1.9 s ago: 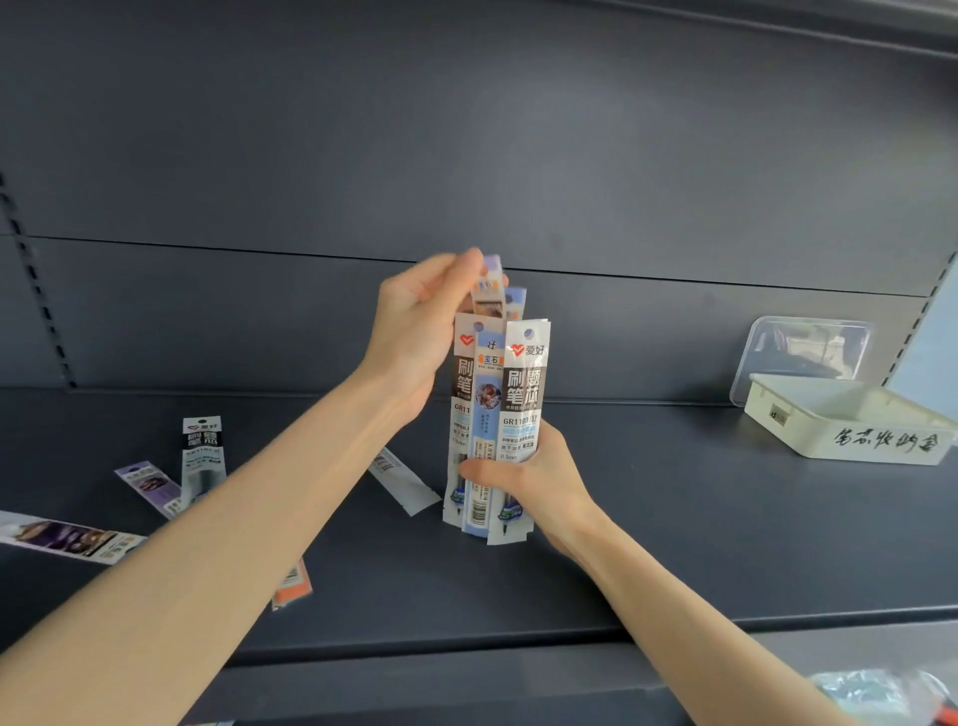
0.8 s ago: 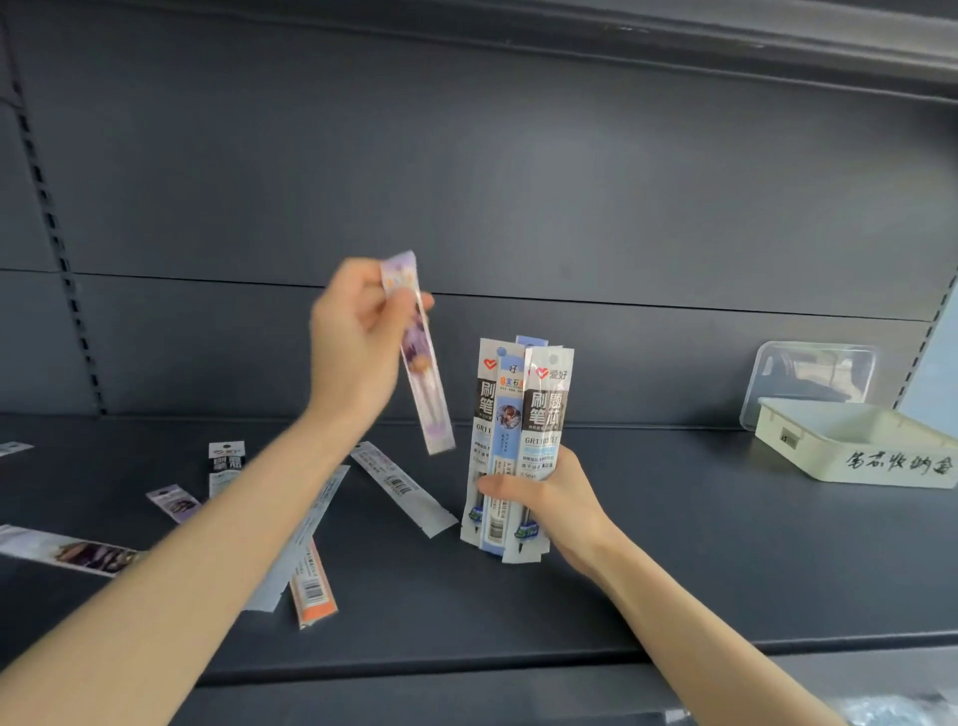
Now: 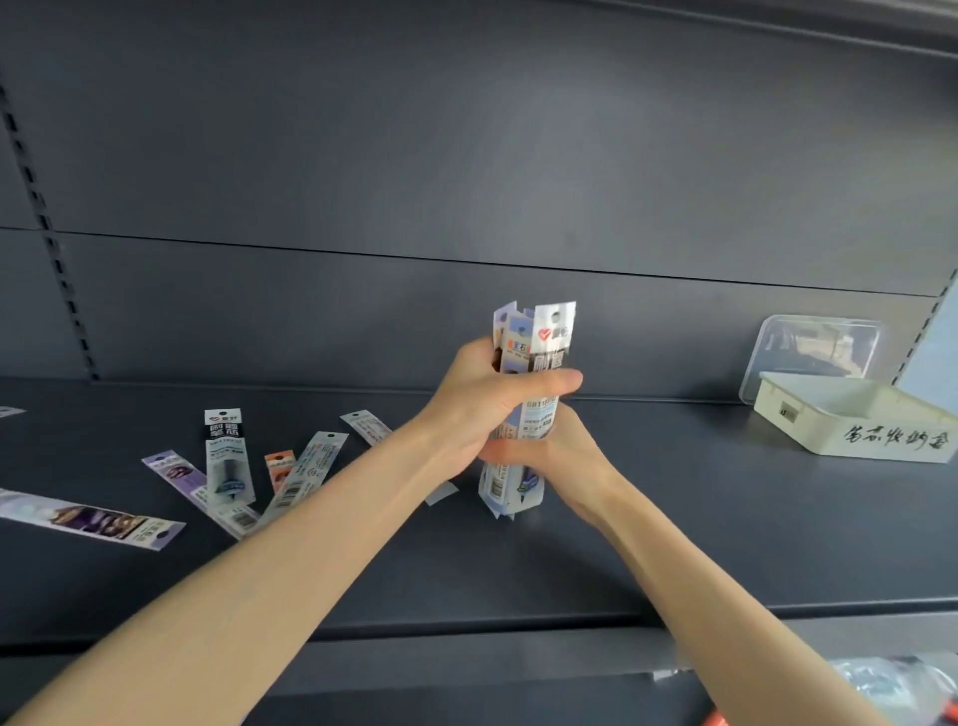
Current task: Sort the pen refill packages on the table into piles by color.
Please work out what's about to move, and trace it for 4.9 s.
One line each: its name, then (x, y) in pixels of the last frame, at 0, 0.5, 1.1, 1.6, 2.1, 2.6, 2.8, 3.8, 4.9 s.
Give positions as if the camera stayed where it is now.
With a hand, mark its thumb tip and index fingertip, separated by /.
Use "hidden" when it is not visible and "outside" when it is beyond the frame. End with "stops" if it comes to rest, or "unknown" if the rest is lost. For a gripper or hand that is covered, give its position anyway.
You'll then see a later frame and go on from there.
large bundle of pen refill packages: (524, 409) (509, 393) (428, 378) (319, 332) (276, 341) (294, 323) (312, 340) (405, 432) (328, 390)
white refill package with red label: (377, 436) (377, 436) (385, 446) (263, 342) (240, 328) (247, 312) (261, 329) hidden hidden
purple pen refill package: (205, 495) (205, 495) (205, 495) (205, 495) (205, 495) (205, 495) (205, 495) (217, 457) (251, 397)
white refill package with black label: (228, 461) (228, 461) (228, 461) (228, 461) (228, 461) (228, 461) (228, 461) (266, 455) (200, 295)
white refill package with barcode: (302, 479) (302, 479) (302, 479) (302, 479) (302, 479) (302, 479) (302, 479) (231, 500) (92, 342)
orange pen refill package: (281, 473) (281, 473) (281, 473) (281, 473) (281, 473) (281, 473) (281, 473) (276, 527) (209, 390)
left hand: (569, 381)/(555, 356) (452, 410)/(454, 377) (367, 438)/(369, 423) (278, 305)/(290, 281) (307, 310)/(306, 290) (319, 284)/(325, 279) (341, 288)/(346, 288) (298, 492)/(277, 462) (253, 361)/(245, 336)
right hand: (480, 457)/(476, 416) (466, 441)/(467, 430) (389, 413)/(402, 417) (282, 368)/(280, 345) (242, 383)/(247, 356) (268, 369)/(263, 359) (281, 387)/(270, 365) (331, 483)/(354, 468) (254, 424)/(262, 388)

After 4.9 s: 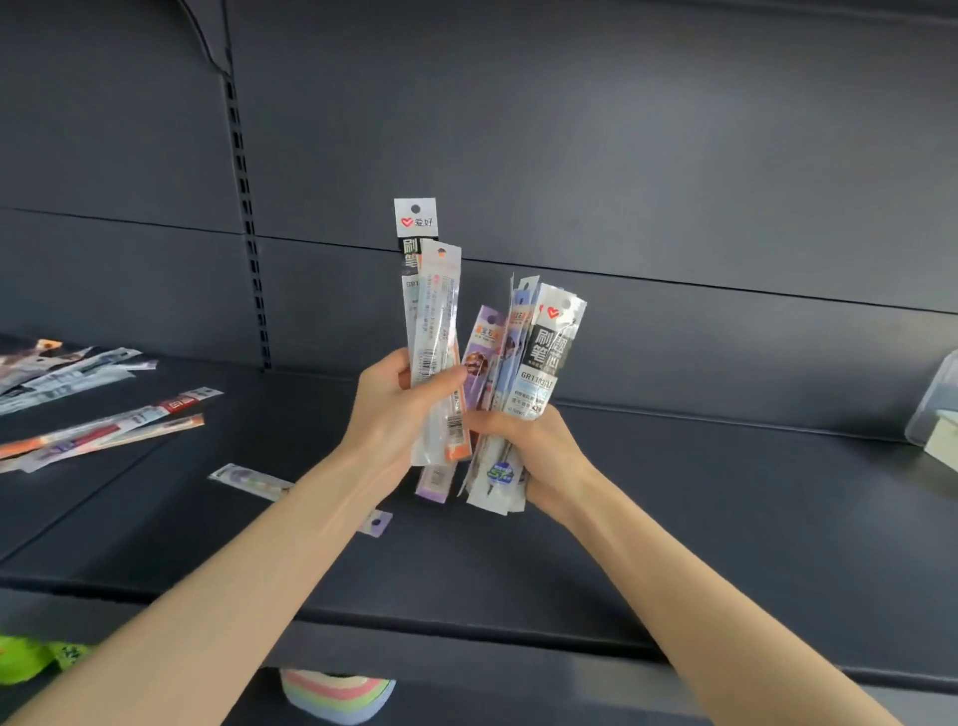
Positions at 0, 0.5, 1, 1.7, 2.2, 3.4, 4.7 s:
large bundle of pen refill packages: (522, 395) (462, 329) (466, 339) (434, 346) (458, 346) (382, 367) (386, 357)
white refill package with black label: (415, 299) (426, 284) (452, 344) (435, 356) hidden hidden hidden
white refill package with barcode: (434, 352) (380, 321) (388, 353) (386, 343) (366, 338) hidden hidden
orange pen refill package: (454, 392) (398, 340) (403, 378) (405, 363) (448, 358) hidden hidden
left hand: (466, 364)/(459, 340) (384, 324)/(396, 323) (388, 354)/(402, 345) (383, 356)/(388, 344) (349, 325)/(377, 330) (419, 330)/(416, 303) (411, 356)/(417, 336)
right hand: (459, 422)/(458, 388) (408, 346)/(427, 344) (416, 352)/(420, 331) (388, 355)/(391, 337) (412, 358)/(418, 344) (344, 390)/(358, 355) (349, 402)/(358, 386)

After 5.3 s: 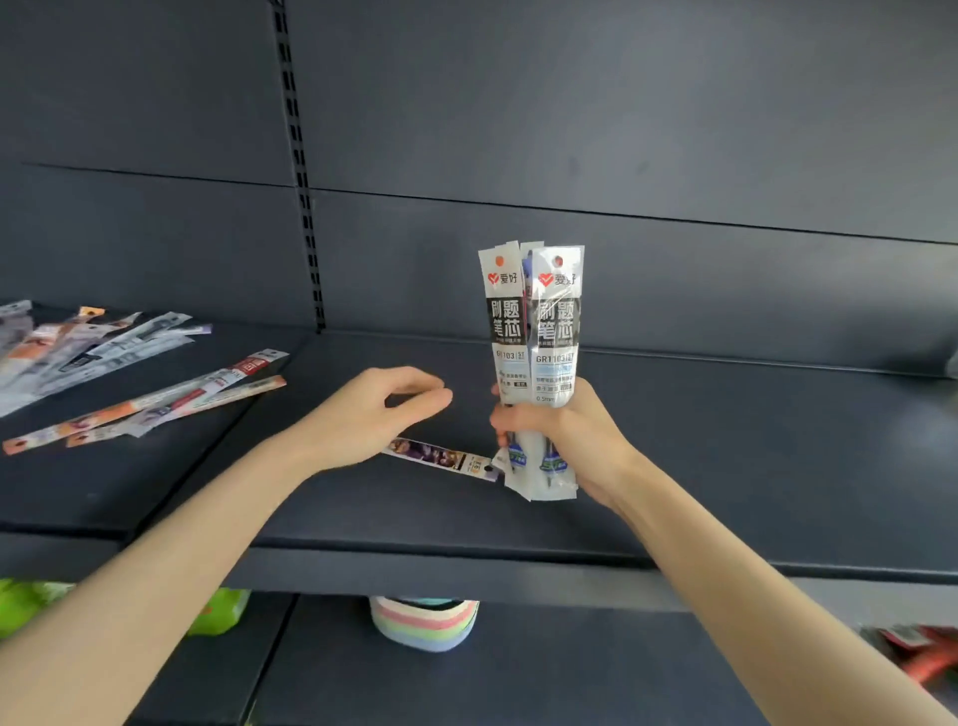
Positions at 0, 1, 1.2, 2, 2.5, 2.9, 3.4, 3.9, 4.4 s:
large bundle of pen refill packages: (534, 371) (353, 358) (283, 333) (243, 314) (250, 308) (238, 293) (279, 288) (276, 292) (266, 284)
purple cartoon refill package: (419, 452) (307, 350) (261, 325) hidden hidden hidden hidden hidden hidden
red pen refill package: (207, 389) hidden hidden (196, 388) (191, 295) (127, 230) (124, 266) (151, 281) (186, 285)
orange pen refill package: (93, 419) (93, 419) (110, 423) (179, 438) (215, 386) (249, 331) (266, 316) (290, 288) hidden
orange pen refill package: (195, 407) (195, 407) (195, 407) (235, 399) (244, 478) stops
left hand: (452, 396)/(455, 384) (290, 375)/(298, 363) (210, 348)/(226, 341) (180, 411)/(150, 395) (188, 328)/(197, 319) (163, 267)/(168, 253) (153, 286)/(156, 265) (175, 300)/(191, 297) (183, 299)/(202, 296)
right hand: (495, 423)/(493, 405) (286, 404)/(283, 370) (223, 381)/(230, 357) (204, 341)/(209, 331) (208, 335)/(217, 326) (191, 321)/(198, 312) (231, 311)/(246, 301) (218, 303)/(241, 286) (219, 296)/(229, 290)

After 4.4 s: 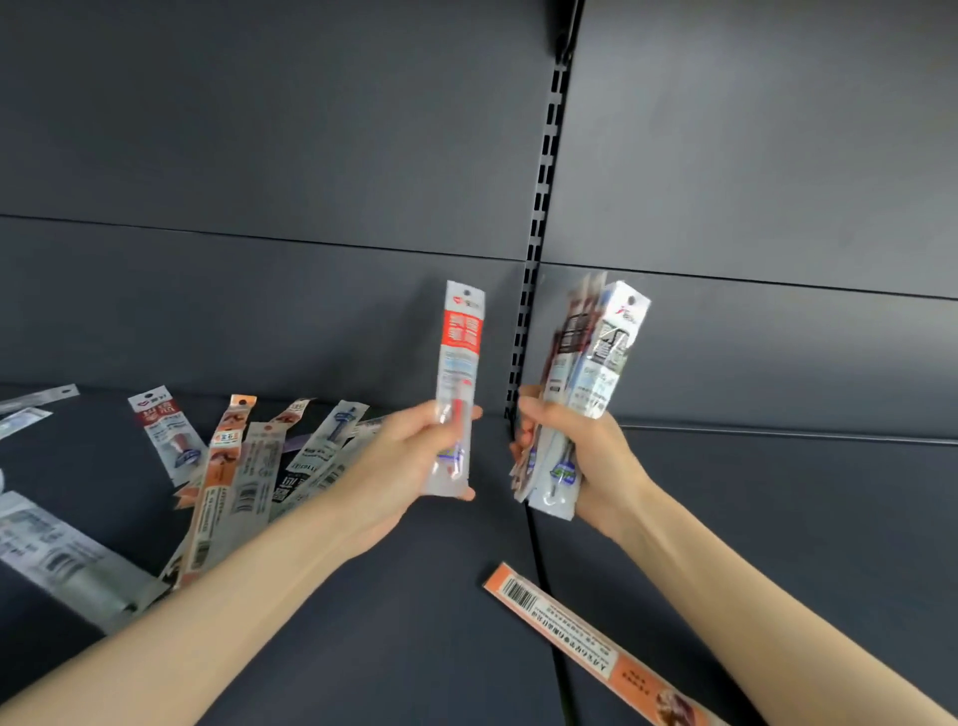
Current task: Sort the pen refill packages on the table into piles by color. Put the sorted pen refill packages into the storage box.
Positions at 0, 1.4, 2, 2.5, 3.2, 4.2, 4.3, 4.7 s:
large bundle of pen refill packages: (578, 392) (575, 401) (543, 403) (487, 427) (518, 410) (630, 502) (629, 501) (612, 499)
red pen refill package: (455, 389) (522, 443) hidden hidden hidden hidden hidden hidden
orange pen refill package: (614, 663) (510, 390) (503, 419) hidden hidden hidden hidden hidden
left hand: (470, 411)/(489, 406) (478, 457)/(460, 450) (489, 381)/(485, 390) (516, 415)/(482, 337) (564, 394)/(572, 375) (684, 442)/(631, 412) (693, 452)/(649, 414) (670, 453)/(643, 422)
right hand: (514, 406)/(518, 397) (525, 411)/(519, 396) (485, 446)/(487, 408) (439, 487)/(445, 411) (481, 476)/(477, 437) (704, 448)/(685, 421) (703, 451)/(677, 437) (685, 448)/(659, 434)

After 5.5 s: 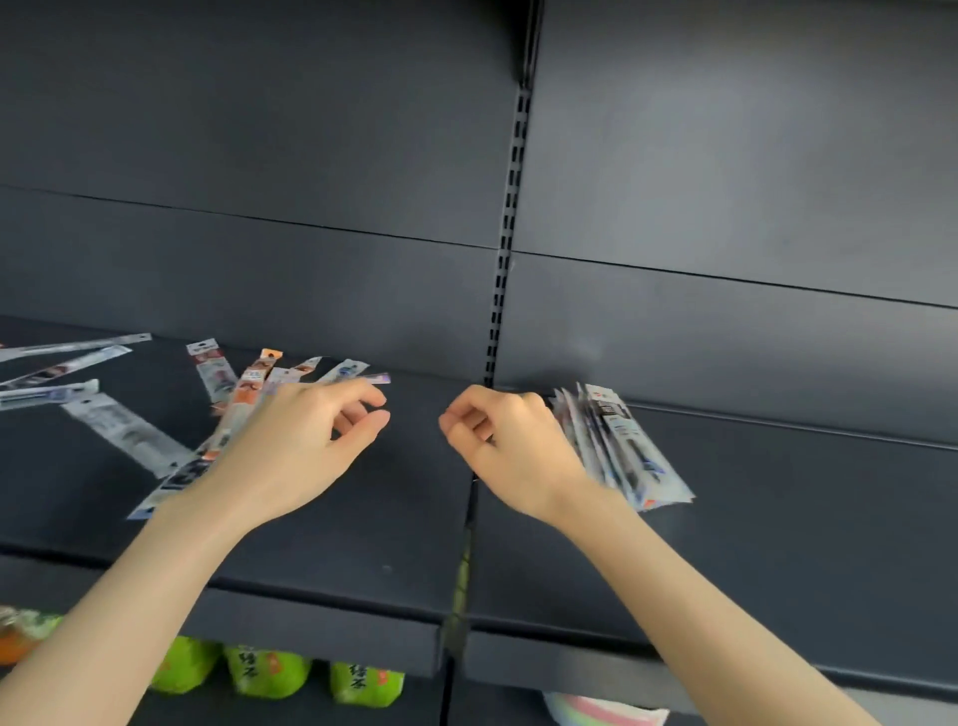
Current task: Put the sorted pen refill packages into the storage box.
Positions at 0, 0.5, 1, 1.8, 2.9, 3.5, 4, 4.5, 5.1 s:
white refill package with barcode: (129, 434) (129, 434) (130, 439) (18, 326) outside outside outside (4, 337) outside
white refill package with black label: (42, 395) (42, 395) (42, 395) (89, 346) (107, 365) hidden hidden hidden hidden
left hand: (384, 411)/(388, 407) (82, 454)/(106, 440) (46, 403)/(70, 371) outside outside outside outside outside outside
right hand: (446, 414)/(445, 423) (152, 436)/(165, 442) (83, 432)/(128, 417) (6, 305)/(3, 318) outside outside outside outside outside

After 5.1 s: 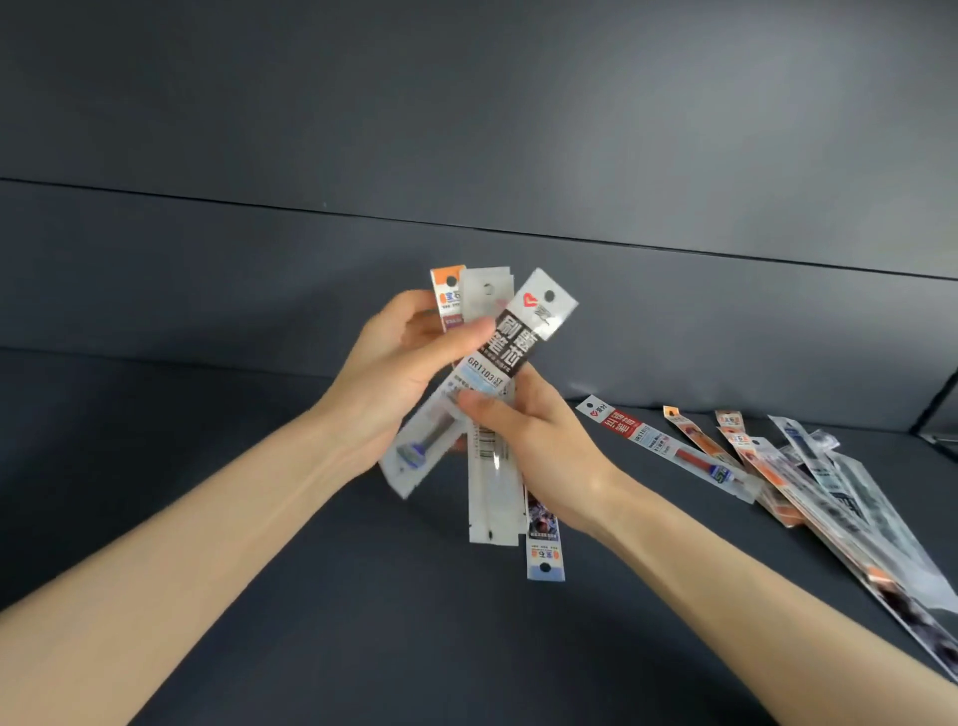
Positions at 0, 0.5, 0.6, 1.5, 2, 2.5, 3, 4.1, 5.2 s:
white refill package with barcode: (493, 434) (494, 387) (498, 381) hidden hidden hidden hidden hidden hidden
white refill package with black label: (479, 382) (469, 382) (468, 388) (596, 396) hidden hidden hidden hidden hidden
clear refill package with black label: (488, 417) (488, 417) (488, 417) (546, 394) (614, 411) (626, 365) (820, 452) (863, 461) (713, 419)
blue cartoon refill package: (543, 524) (543, 524) (543, 524) (543, 524) (525, 499) (551, 468) (870, 429) outside (756, 380)
bunch of orange and red refill packages: (721, 460) (721, 460) (721, 460) (721, 460) (721, 460) (721, 460) (721, 460) (704, 470) (644, 392)
left hand: (495, 332)/(483, 302) (503, 325)/(509, 313) (501, 341)/(509, 330) (531, 416)/(538, 414) (548, 490)/(546, 468) (520, 456)/(539, 409) (817, 423)/(757, 338) (750, 460)/(682, 439) (659, 405)/(668, 404)
right hand: (454, 392)/(447, 358) (447, 401)/(437, 376) (450, 406)/(437, 404) (555, 372)/(531, 381) (594, 374)/(580, 390) (576, 377)/(597, 384) (818, 475)/(845, 489) (870, 434)/(910, 469) (690, 396)/(697, 406)

